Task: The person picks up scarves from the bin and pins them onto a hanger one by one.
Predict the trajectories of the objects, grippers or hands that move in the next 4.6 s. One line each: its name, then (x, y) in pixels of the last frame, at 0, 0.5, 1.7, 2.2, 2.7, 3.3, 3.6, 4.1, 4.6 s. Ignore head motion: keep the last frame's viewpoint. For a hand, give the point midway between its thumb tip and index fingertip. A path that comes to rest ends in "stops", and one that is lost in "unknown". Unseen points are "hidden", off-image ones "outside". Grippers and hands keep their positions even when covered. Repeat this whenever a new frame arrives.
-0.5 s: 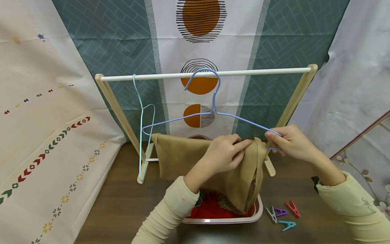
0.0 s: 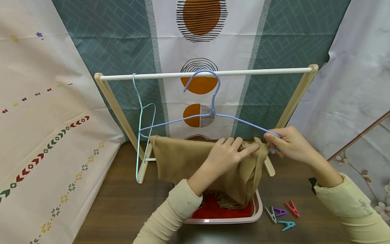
blue wire hanger: (212, 117) (211, 116) (211, 121) (224, 125) (237, 120) (236, 107) (244, 99) (252, 84) (252, 91)
tan fringed scarf: (211, 168) (210, 167) (213, 173) (218, 170) (226, 168) (229, 166) (231, 161) (232, 152) (234, 151)
left hand: (253, 148) (248, 146) (244, 151) (228, 145) (166, 134) (180, 137) (182, 141) (188, 152) (183, 143)
right hand: (267, 142) (266, 142) (262, 152) (278, 147) (288, 148) (287, 141) (296, 137) (297, 125) (304, 128)

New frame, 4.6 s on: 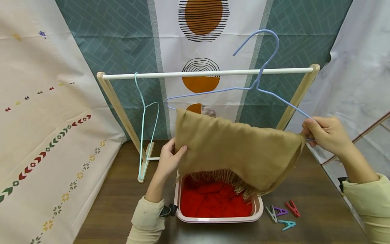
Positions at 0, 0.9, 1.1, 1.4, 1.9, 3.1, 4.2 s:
blue wire hanger: (254, 91) (242, 108) (245, 111) (247, 110) (248, 123) (247, 128) (248, 129)
tan fringed scarf: (235, 150) (235, 166) (237, 166) (239, 167) (244, 174) (242, 179) (242, 177)
left hand: (185, 143) (173, 130) (174, 130) (175, 132) (181, 139) (188, 148) (188, 150)
right hand: (305, 128) (297, 141) (299, 149) (304, 148) (307, 154) (305, 148) (305, 140)

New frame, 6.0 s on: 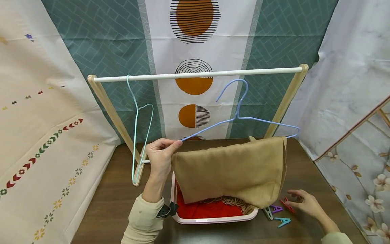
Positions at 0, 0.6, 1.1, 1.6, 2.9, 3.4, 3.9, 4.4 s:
red clothespin: (287, 205) (287, 201) (288, 200) (296, 190) (254, 154) (236, 148) (215, 142) (200, 141)
right hand: (285, 199) (282, 202) (284, 201) (291, 187) (251, 154) (234, 147) (213, 141) (199, 140)

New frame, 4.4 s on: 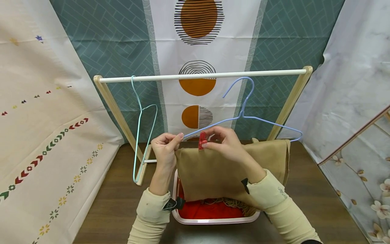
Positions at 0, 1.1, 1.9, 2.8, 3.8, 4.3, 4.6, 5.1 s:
blue wire hanger: (241, 119) (242, 121) (239, 120) (235, 120) (224, 120) (219, 118) stops
tan fringed scarf: (232, 175) (230, 177) (232, 176) (228, 176) (221, 175) (217, 172) stops
red clothespin: (202, 141) (189, 148) (187, 148) (183, 147) (173, 149) (169, 147) stops
left hand: (178, 137) (179, 138) (176, 138) (172, 138) (161, 140) (157, 139) stops
right hand: (201, 141) (186, 147) (210, 150) (262, 171) (279, 210) (284, 221) stops

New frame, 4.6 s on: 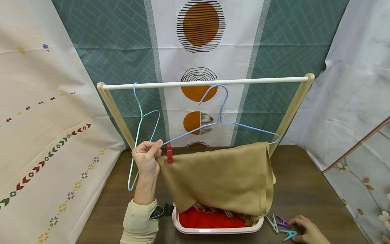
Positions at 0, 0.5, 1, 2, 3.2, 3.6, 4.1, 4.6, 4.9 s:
blue wire hanger: (219, 125) (220, 125) (221, 126) (222, 127) (224, 129) (223, 129) (224, 130) stops
teal clothespin: (289, 235) (287, 232) (286, 226) (283, 203) (285, 178) (280, 169) (277, 162) (268, 153) (268, 151)
right hand: (289, 233) (288, 233) (288, 229) (286, 205) (281, 181) (278, 169) (277, 163) (268, 154) (269, 152)

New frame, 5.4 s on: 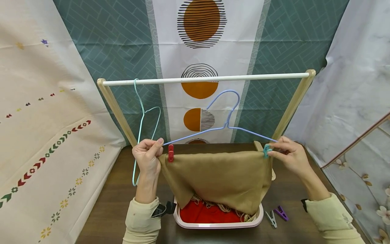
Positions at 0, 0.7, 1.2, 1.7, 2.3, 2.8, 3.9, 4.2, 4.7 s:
blue wire hanger: (226, 129) (226, 131) (230, 131) (239, 120) (253, 103) (256, 99) (257, 97) (258, 96) (271, 83)
tan fringed scarf: (218, 180) (220, 182) (223, 183) (232, 176) (243, 165) (245, 163) (248, 163) (249, 162) (264, 155)
red clothespin: (171, 153) (171, 154) (174, 154) (179, 140) (189, 124) (192, 120) (195, 118) (196, 118) (212, 106)
teal clothespin: (267, 150) (273, 158) (280, 159) (292, 152) (307, 142) (310, 140) (313, 137) (313, 137) (328, 128)
left hand: (158, 143) (159, 142) (161, 142) (160, 134) (169, 160) (159, 181) (108, 110) (104, 97) (105, 92)
right hand: (267, 151) (272, 147) (277, 146) (292, 137) (310, 125) (314, 121) unknown

